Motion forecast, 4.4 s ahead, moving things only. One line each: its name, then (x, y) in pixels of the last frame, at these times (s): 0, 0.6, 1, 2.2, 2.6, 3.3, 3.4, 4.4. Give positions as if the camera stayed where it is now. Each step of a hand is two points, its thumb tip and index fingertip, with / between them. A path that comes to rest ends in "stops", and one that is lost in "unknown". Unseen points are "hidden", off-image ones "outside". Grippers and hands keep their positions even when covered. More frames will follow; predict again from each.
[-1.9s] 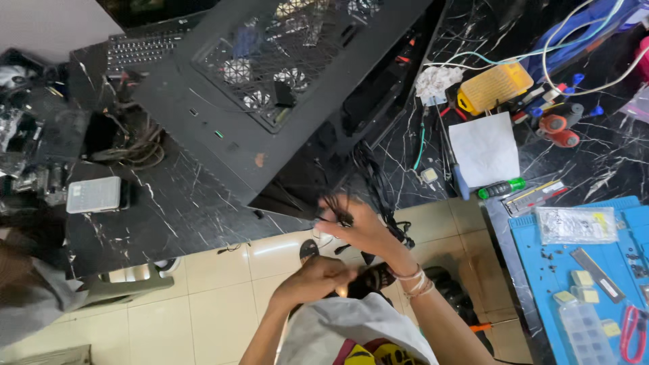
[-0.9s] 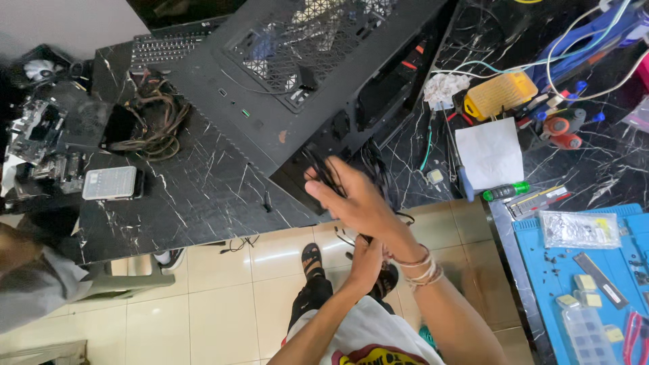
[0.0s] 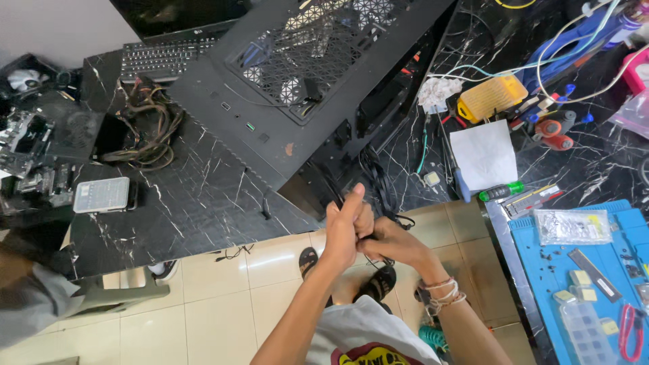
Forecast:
thin black cable bundle: (343, 203) (374, 244) (350, 237) (337, 217) (343, 214) (337, 197) stops
thick black cable bundle with connectors: (380, 188) (380, 188) (380, 188) (380, 188) (380, 188) (387, 192) (383, 183) (392, 195)
left hand: (363, 192)/(352, 226) (429, 276)/(417, 295) (383, 255)/(376, 285) (358, 213)/(345, 228) (369, 221)/(367, 242) (384, 190)/(404, 237) (360, 183)/(402, 206) (388, 171)/(370, 173)
right hand: (354, 249)/(373, 267) (405, 310)/(424, 318) (385, 313)/(389, 295) (341, 263)/(362, 273) (364, 248)/(359, 222) (379, 196)/(379, 205) (377, 195)/(375, 199) (386, 209)/(382, 210)

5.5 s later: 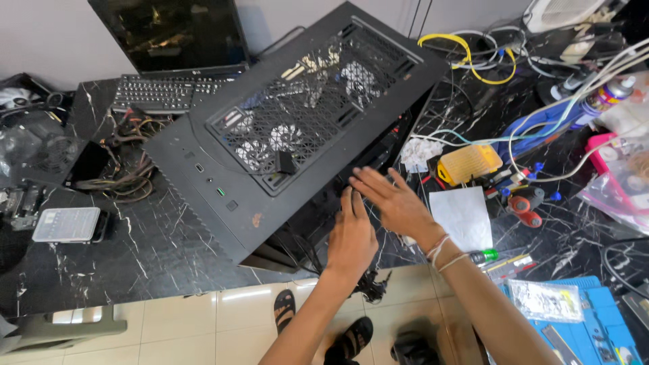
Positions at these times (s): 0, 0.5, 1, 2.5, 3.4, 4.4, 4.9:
black PC tower case: (299, 137) (299, 137) (299, 137) (332, 158) (310, 151) stops
yellow and grey cloth: hidden hidden hidden (287, 170) (292, 168) (254, 177) (162, 216)
left hand: (367, 230)/(357, 201) (372, 219)/(374, 197) (378, 242)/(379, 221) (233, 249)/(241, 222) (266, 184)/(277, 179) (223, 178)/(219, 173) (57, 174)/(106, 155)
right hand: (387, 211)/(354, 186) (401, 198)/(380, 175) (399, 250)/(395, 226) (314, 291)/(300, 295) (297, 301)/(295, 298) (181, 207)/(217, 186) (155, 223)/(180, 209)

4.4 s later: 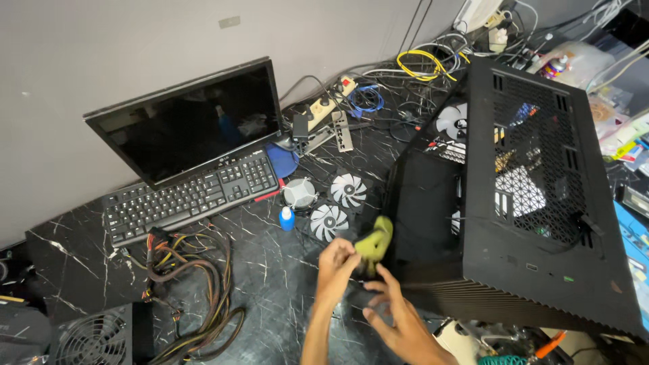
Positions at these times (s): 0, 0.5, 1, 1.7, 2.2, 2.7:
black PC tower case: (512, 198) (512, 198) (512, 208) (524, 240) (521, 258) (489, 276)
yellow and grey cloth: (373, 244) (445, 338) (603, 322) outside outside hidden
left hand: (361, 262)/(356, 259) outside/(428, 308) (479, 296)/(460, 246) outside/(507, 284) outside/(571, 360) outside
right hand: (367, 317)/(378, 274) (474, 349)/(451, 319) outside/(644, 285) outside/(618, 339) outside/(621, 360) outside

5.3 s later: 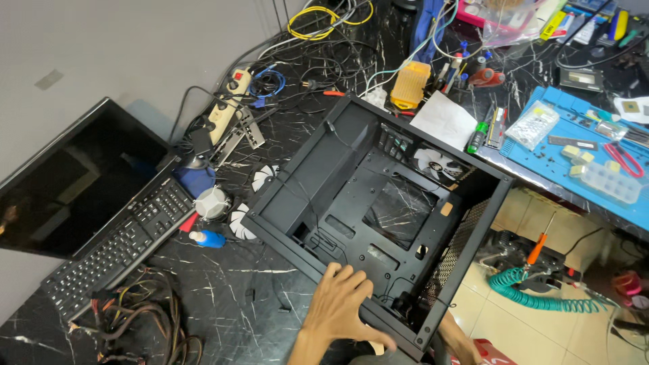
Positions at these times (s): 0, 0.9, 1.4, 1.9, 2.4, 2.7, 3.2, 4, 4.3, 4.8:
black PC tower case: (380, 218) (381, 217) (381, 199) (379, 194) (385, 196) (385, 198) (394, 188) stops
yellow and grey cloth: hidden (452, 300) (450, 280) (454, 272) (456, 272) (443, 264) (391, 239) (359, 220) stops
case fan with white blades: (244, 221) (244, 221) (244, 221) (244, 221) (244, 221) (244, 221) (244, 221) (239, 200) (252, 211) (232, 196)
case fan with white blades: (266, 178) (266, 178) (266, 178) (266, 178) (266, 178) (266, 178) (266, 178) (253, 159) (270, 172) (276, 174)
left hand: (396, 352)/(359, 309) (375, 289)/(359, 299) (374, 277)/(356, 285) (368, 269)/(352, 278) (371, 266)/(355, 278) (367, 258)/(354, 273) (354, 241)/(357, 218) (259, 218)/(252, 206) (278, 245)/(259, 211) (251, 216)/(244, 208)
right hand: (431, 347)/(427, 342) (441, 297)/(440, 288) (436, 284)/(437, 282) (437, 272)/(436, 273) (434, 271)/(436, 271) (417, 266)/(423, 262) (356, 201)/(356, 201) (270, 167)/(265, 162) (271, 183)/(270, 174) (279, 183)/(271, 159)

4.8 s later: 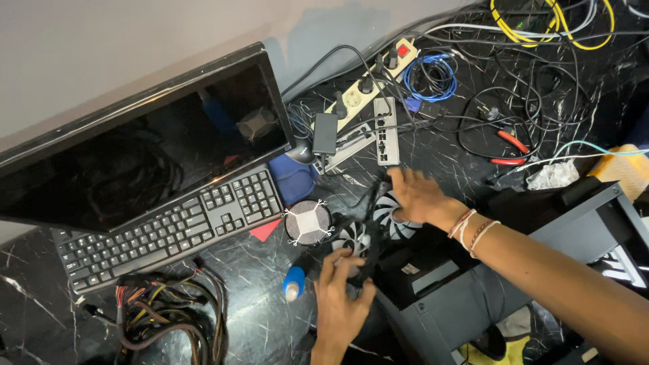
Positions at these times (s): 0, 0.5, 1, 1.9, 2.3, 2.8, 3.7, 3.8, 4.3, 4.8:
black PC tower case: (532, 289) (532, 289) (532, 289) (532, 289) (532, 289) (532, 289) (497, 304) (487, 298) (482, 283) (494, 291)
case fan with white blades: (353, 245) (357, 281) outside outside outside stops
case fan with white blades: (396, 215) (380, 203) (417, 335) (348, 353) (351, 363) stops
left hand: (367, 287)/(363, 271) (351, 311)/(354, 295) outside outside outside outside outside outside outside outside
right hand: (393, 226)/(394, 185) (389, 219)/(400, 205) (453, 349)/(472, 349) outside/(376, 359) outside outside outside outside outside outside

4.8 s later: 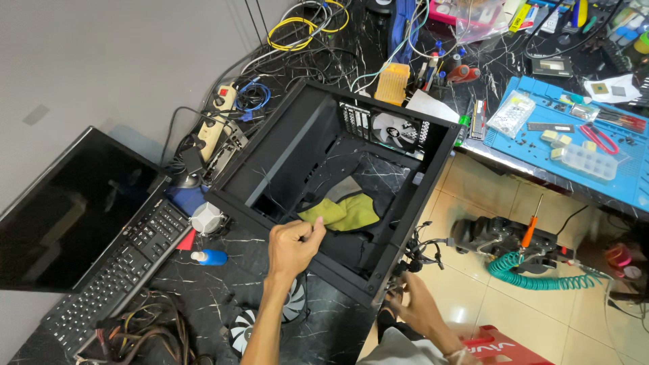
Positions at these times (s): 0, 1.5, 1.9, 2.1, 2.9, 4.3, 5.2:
black PC tower case: (335, 190) (347, 161) (337, 156) (336, 150) (333, 150) (294, 148) (322, 157)
thick black cable bundle with connectors: (418, 255) hidden (434, 217) (438, 216) (433, 201) (417, 187) (422, 246)
left hand: (321, 225)/(299, 255) (292, 196)/(293, 226) (257, 194)/(262, 221) (249, 194)/(259, 219) (277, 231)/(257, 228) (227, 221)/(225, 214) (287, 239)/(264, 218)
right hand: (389, 300)/(400, 295) (393, 232)/(396, 213) (388, 190)/(385, 180) (397, 176)/(395, 170) (437, 201)/(437, 205) (464, 139)/(470, 157) (394, 207)/(391, 205)

